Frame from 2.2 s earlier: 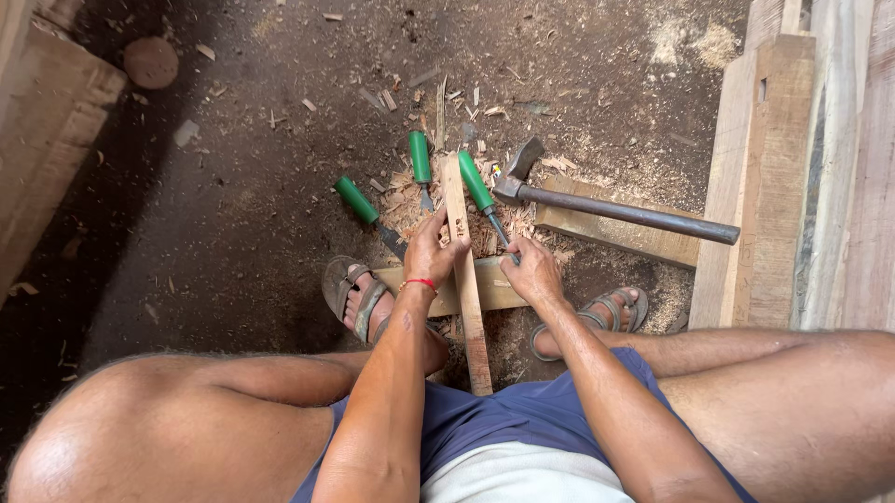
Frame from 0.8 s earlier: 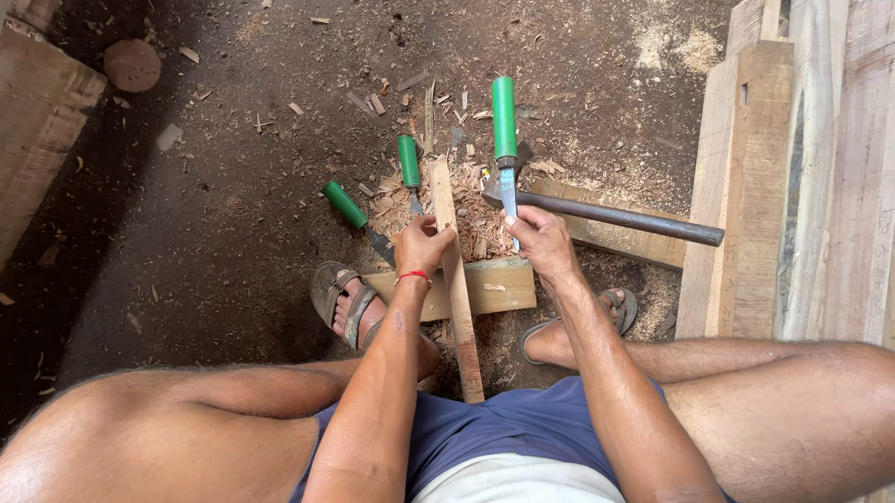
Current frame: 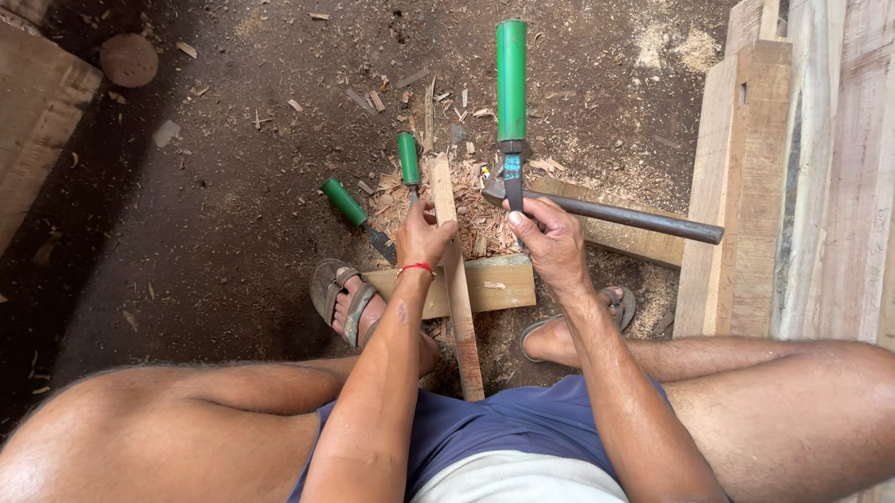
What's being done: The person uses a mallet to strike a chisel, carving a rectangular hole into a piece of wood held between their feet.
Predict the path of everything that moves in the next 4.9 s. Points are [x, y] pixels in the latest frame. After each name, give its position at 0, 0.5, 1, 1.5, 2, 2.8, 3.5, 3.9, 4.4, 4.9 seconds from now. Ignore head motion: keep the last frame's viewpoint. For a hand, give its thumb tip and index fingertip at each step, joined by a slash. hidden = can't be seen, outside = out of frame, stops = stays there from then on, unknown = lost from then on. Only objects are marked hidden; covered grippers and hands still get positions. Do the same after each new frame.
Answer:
large green-handled chisel: [512, 137] [506, 143] [487, 147] [429, 193] [439, 172] [462, 185] [456, 182] [475, 195] [479, 190] [475, 187]
adze-shaped hammer with dark handle: [585, 208] [585, 208] [585, 208] [583, 209] [604, 134] [623, 251] [607, 243] [603, 243] [602, 250] [587, 258]
left hand: [450, 226]/[431, 206] [456, 225]/[430, 195] [430, 151]/[419, 134] [456, 177]/[446, 168] [456, 188]/[454, 153] [506, 180]/[489, 172] [494, 182]/[476, 176] [511, 196]/[499, 183] stops
right hand: [509, 218]/[507, 204] [506, 223]/[504, 209] [498, 226]/[495, 212] [593, 227]/[598, 210] [621, 182]/[640, 165] [592, 232]/[595, 249] [562, 226]/[576, 241] [558, 227]/[571, 242] [545, 235]/[561, 249] [524, 252]/[542, 257]

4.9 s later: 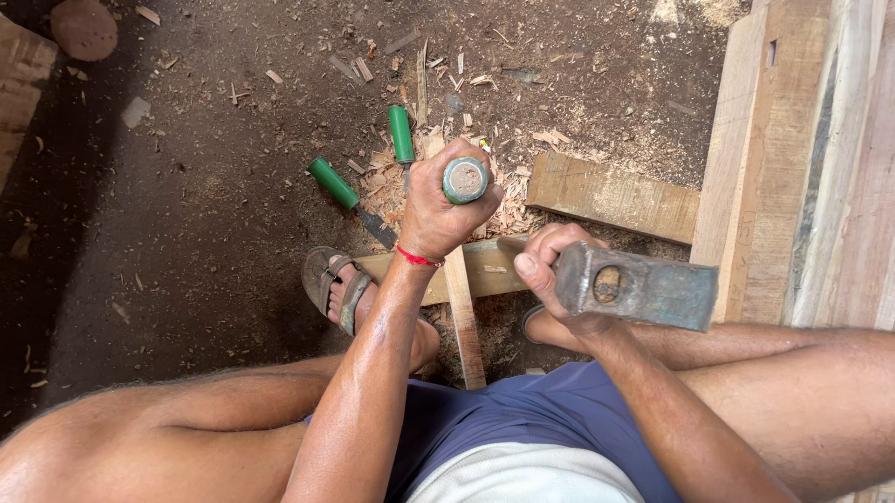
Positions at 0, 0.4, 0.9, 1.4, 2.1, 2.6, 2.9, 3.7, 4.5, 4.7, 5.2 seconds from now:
large green-handled chisel: [461, 187] [456, 211] [455, 215] [446, 199] [426, 166] [448, 183] [446, 180] [463, 175] [464, 181] [458, 181] [453, 191]
adze-shaped hammer with dark handle: [587, 272] [635, 198] [625, 224] [591, 244] [617, 264] [611, 266] [605, 266] [602, 261] [597, 259] [611, 238] [606, 207]
left hand: [499, 191]/[484, 177] [490, 212]/[476, 202] [491, 221]/[476, 211] [493, 232]/[484, 208] [488, 160]/[453, 161] [493, 183]/[470, 180] [491, 179]/[469, 175] [501, 184]/[481, 176] [499, 186]/[482, 178] [496, 185]/[477, 175] [498, 206]/[483, 177]
right hand: [518, 261]/[538, 265] [571, 230]/[583, 197] [572, 206]/[564, 171] [530, 235]/[524, 226] [539, 259]/[547, 257] [535, 271]/[546, 269] [528, 268]/[541, 272] [529, 266]/[541, 267] [523, 264]/[540, 265] [527, 243]/[539, 241] [538, 209]/[529, 186]

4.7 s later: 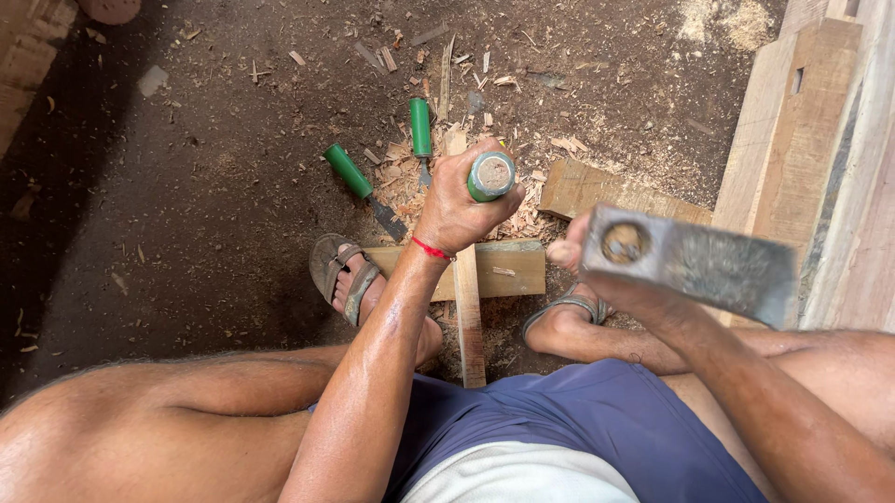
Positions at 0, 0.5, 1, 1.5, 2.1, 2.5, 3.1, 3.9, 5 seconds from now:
large green-handled chisel: [484, 183] [478, 193] [474, 203] [470, 214] [477, 216] [477, 222] [477, 218] [476, 214] [492, 155]
adze-shaped hammer with dark handle: [636, 254] [639, 224] [642, 233] [627, 227] [634, 210] [626, 217] [612, 232] [629, 166] [803, 171]
left hand: [523, 190]/[504, 178] [523, 213]/[510, 181] [525, 222]/[518, 178] [523, 229]/[509, 201] [514, 221]/[510, 200] [510, 227]/[506, 208] [513, 234]/[509, 209] [506, 222]/[498, 209] [542, 169]/[530, 145]
right hand: [551, 253]/[562, 251] [568, 221]/[563, 197] [566, 236]/[573, 201] [560, 233]/[563, 203] [560, 218]/[561, 189] [565, 221]/[565, 195] [552, 242]/[547, 218] [572, 199]/[565, 190] [832, 123]/[823, 171]

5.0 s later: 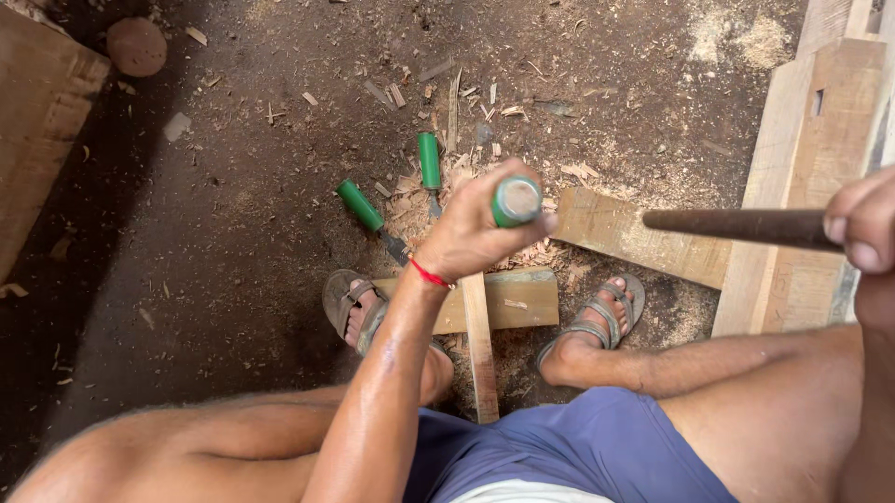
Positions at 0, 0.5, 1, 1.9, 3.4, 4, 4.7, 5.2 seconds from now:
large green-handled chisel: [505, 211] [529, 215] [538, 226] [538, 241] hidden [417, 228] stops
adze-shaped hammer with dark handle: [832, 231] [778, 248] [779, 259] [804, 245] [663, 256] [732, 179] [696, 174] [664, 185]
left hand: [556, 226]/[543, 200] [567, 240]/[564, 209] [573, 253]/[570, 222] [556, 269]/[567, 239] [541, 259]/[532, 212] [417, 202]/[392, 204] [421, 210]/[399, 208] [419, 210]/[399, 209]
right hand: [862, 183]/[854, 230] [503, 333]/[525, 346] [508, 342]/[523, 346] [602, 258]/[614, 244] [553, 263]/[569, 227] [637, 190]/[661, 194] [608, 194]/[641, 173] [592, 218]/[608, 174]

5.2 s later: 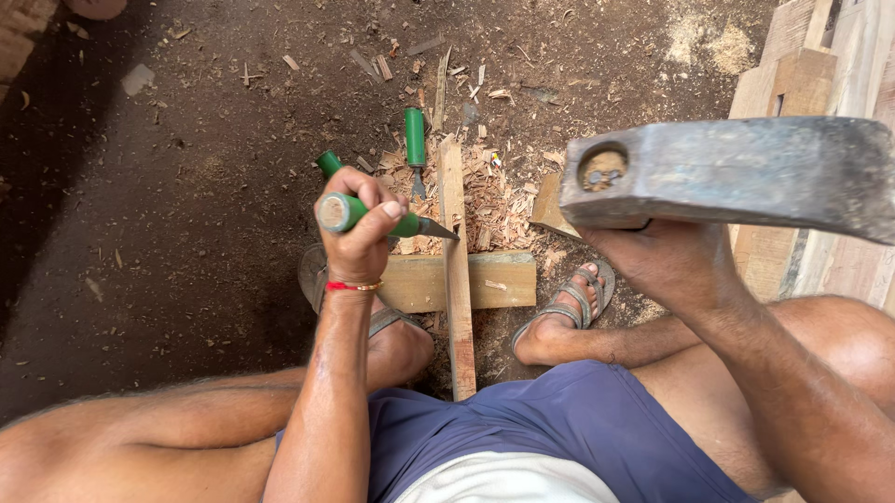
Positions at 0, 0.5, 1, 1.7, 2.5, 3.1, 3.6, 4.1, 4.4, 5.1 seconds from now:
large green-handled chisel: [387, 221] hidden hidden hidden [459, 187] [444, 217] [430, 209] [471, 251] [553, 273] [544, 248]
adze-shaped hammer with dark handle: [650, 196] [577, 207] [611, 228] [628, 260] [643, 305] [618, 294] [616, 294] [604, 300] [793, 243] [806, 276]
left hand: [394, 206]/[371, 204] [404, 213]/[391, 190] [449, 230]/[429, 206] [501, 243]/[494, 221] [488, 199]/[481, 138] [487, 233]/[464, 224] [474, 202]/[447, 200] [514, 256]/[496, 247] [595, 311]/[613, 284] [599, 276]/[616, 246]
right hand: [575, 225]/[594, 180] [442, 224]/[440, 191] [489, 216]/[481, 197] [530, 253]/[538, 240] [575, 322]/[601, 313] [569, 310]/[580, 313] [562, 326]/[574, 311] [556, 336]/[574, 320] [731, 264]/[751, 267] [715, 290]/[737, 285]

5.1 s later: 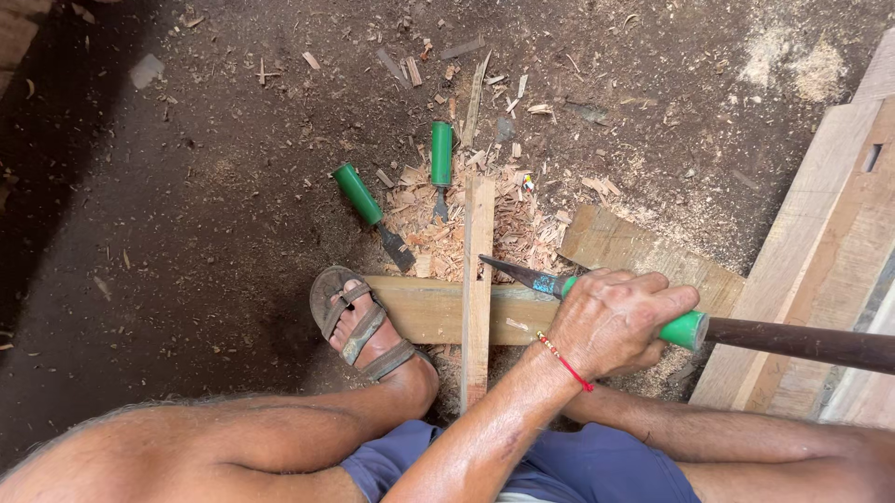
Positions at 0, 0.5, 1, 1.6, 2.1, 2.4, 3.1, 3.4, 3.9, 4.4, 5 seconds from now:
large green-handled chisel: [597, 296] [591, 294] [592, 296] [590, 286] [588, 281] [582, 277] [546, 274] [541, 274] [546, 267] [511, 256] [520, 273]
adze-shaped hammer with dark handle: [846, 348] [843, 343] [835, 361] [802, 324] [785, 324] [821, 311] [754, 327] [690, 319] [836, 375] [685, 318] [849, 410]
left hand: [652, 331]/[677, 308] [646, 329]/[668, 306] [644, 331]/[663, 304] [646, 313]/[665, 289] [640, 303]/[662, 279] [634, 294]/[649, 271] [596, 288]/[597, 258] [581, 286]/[586, 262] [582, 281]/[577, 255] [541, 294]/[554, 258] [539, 301]/[539, 285]
right hand: [753, 349]/[774, 346] [754, 347]/[779, 339] [767, 353]/[794, 338] [722, 319]/[753, 295] [718, 311]/[744, 306] [732, 295]/[764, 295] [625, 290]/[648, 276] [629, 282]/[647, 267] [615, 302]/[620, 284] [593, 305]/[598, 295] [717, 343]/[801, 321]

